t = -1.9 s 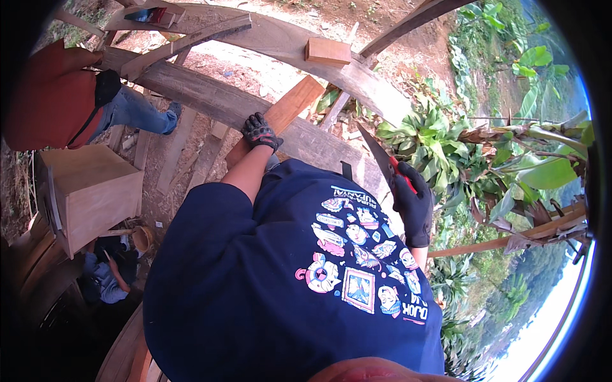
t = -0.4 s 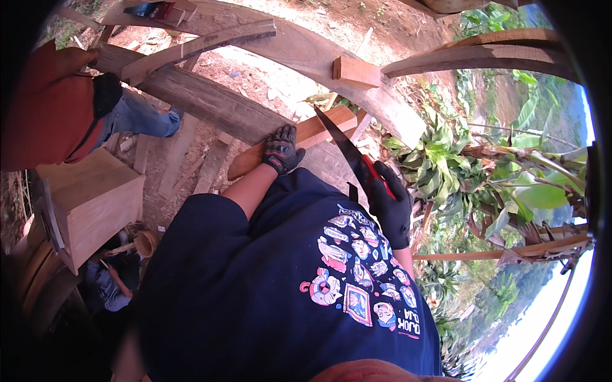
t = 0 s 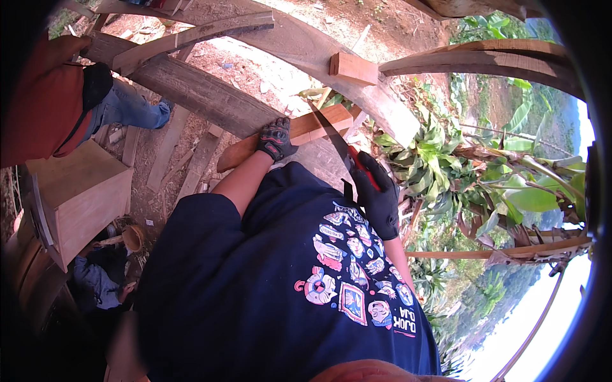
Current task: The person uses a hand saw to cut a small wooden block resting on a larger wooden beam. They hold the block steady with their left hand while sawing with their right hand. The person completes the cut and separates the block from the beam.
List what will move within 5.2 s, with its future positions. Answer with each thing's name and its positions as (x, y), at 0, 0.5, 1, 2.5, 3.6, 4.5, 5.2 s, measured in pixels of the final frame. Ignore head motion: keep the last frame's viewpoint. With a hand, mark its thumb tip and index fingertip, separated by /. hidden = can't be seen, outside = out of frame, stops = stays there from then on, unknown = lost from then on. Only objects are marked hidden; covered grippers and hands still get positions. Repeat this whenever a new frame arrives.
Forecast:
red-handled hand saw: (348, 151) (354, 144) (362, 140) (318, 127) (314, 124) (304, 116) (297, 113)
left hand: (296, 148)/(286, 121) (289, 135)/(282, 122) (287, 131)/(277, 122) (294, 141)/(287, 126) stops
right hand: (356, 179)/(360, 161) (363, 169)/(366, 150) (373, 171)/(372, 151) (332, 139)/(328, 127) (325, 134)/(322, 122) (318, 130)/(313, 118) (311, 125)/(309, 115)

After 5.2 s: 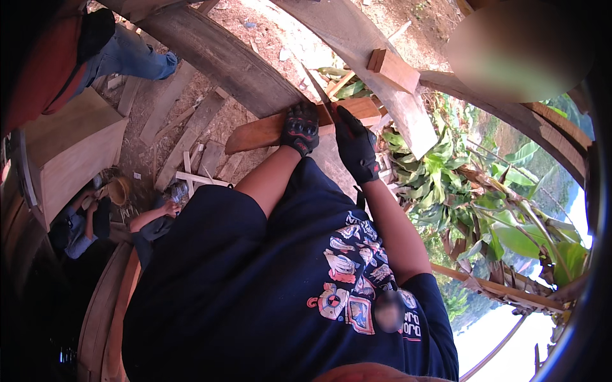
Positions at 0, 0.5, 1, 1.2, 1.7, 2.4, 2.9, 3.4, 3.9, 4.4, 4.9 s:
red-handled hand saw: (328, 104) (346, 128) (331, 103) (349, 133) (327, 100) (350, 121) (326, 96) (348, 135) (328, 100) (343, 121) (348, 133)
right hand: (341, 122)/(340, 109) (355, 149)/(355, 134) (343, 119)/(340, 106) (363, 155)/(361, 139) (338, 114)/(337, 101) (361, 140)/(360, 125) (332, 106)/(334, 96) (360, 155)/(359, 138) (337, 115)/(335, 103) (353, 141)/(351, 124) (354, 156)/(354, 138)

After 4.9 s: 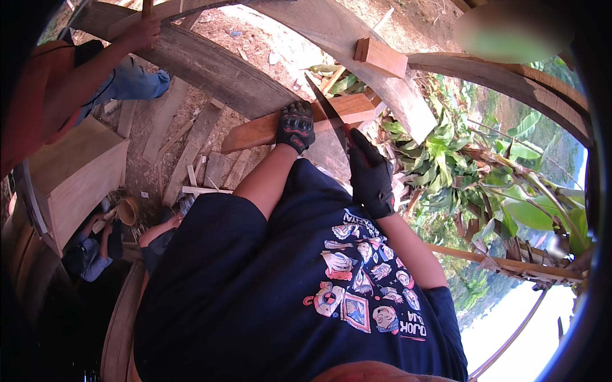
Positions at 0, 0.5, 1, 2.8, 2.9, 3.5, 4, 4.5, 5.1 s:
red-handled hand saw: (341, 126) (322, 93) (339, 129) (321, 92) (325, 104) (346, 133) (313, 98) (342, 129) (362, 142)
left hand: (308, 122)/(304, 106) (309, 123)/(305, 110) (308, 124)/(304, 107) (308, 122)/(305, 109) (307, 121)/(304, 111) (314, 131)/(305, 123) (317, 134)/(311, 119) (315, 133)/(305, 120) (315, 127)/(302, 117)
right hand: (350, 149)/(349, 130) (329, 104)/(329, 92) (353, 157)/(350, 137) (329, 109)/(328, 93) (337, 124)/(335, 106) (365, 160)/(359, 137) (330, 116)/(323, 100) (364, 160)/(356, 135) (382, 180)/(373, 149)

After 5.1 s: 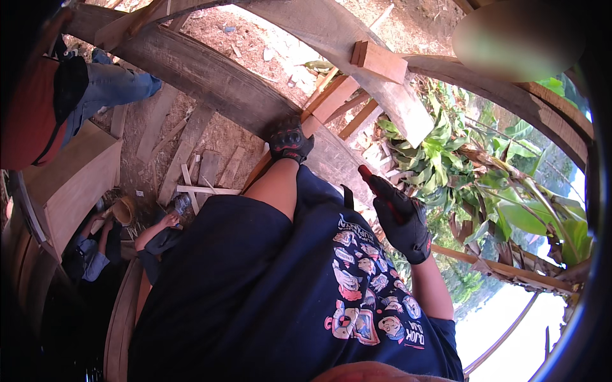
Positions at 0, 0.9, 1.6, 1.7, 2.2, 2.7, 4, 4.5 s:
red-handled hand saw: (355, 160) (338, 135) (333, 139) (306, 112) (354, 157) (344, 149) (327, 118) (323, 106)
left hand: (309, 133)/(296, 122) (308, 134)/(295, 125) (312, 137)/(297, 124) (314, 137)/(301, 124) (305, 133)/(294, 122) (306, 133)/(293, 123) (315, 133)/(307, 122) (318, 137)/(311, 123)
right hand: (374, 198)/(366, 169) (368, 163)/(354, 141) (359, 169)/(345, 144) (332, 135)/(320, 113) (382, 193)/(372, 167) (365, 179)/(360, 156) (343, 131)/(341, 114) (327, 105)/(327, 94)

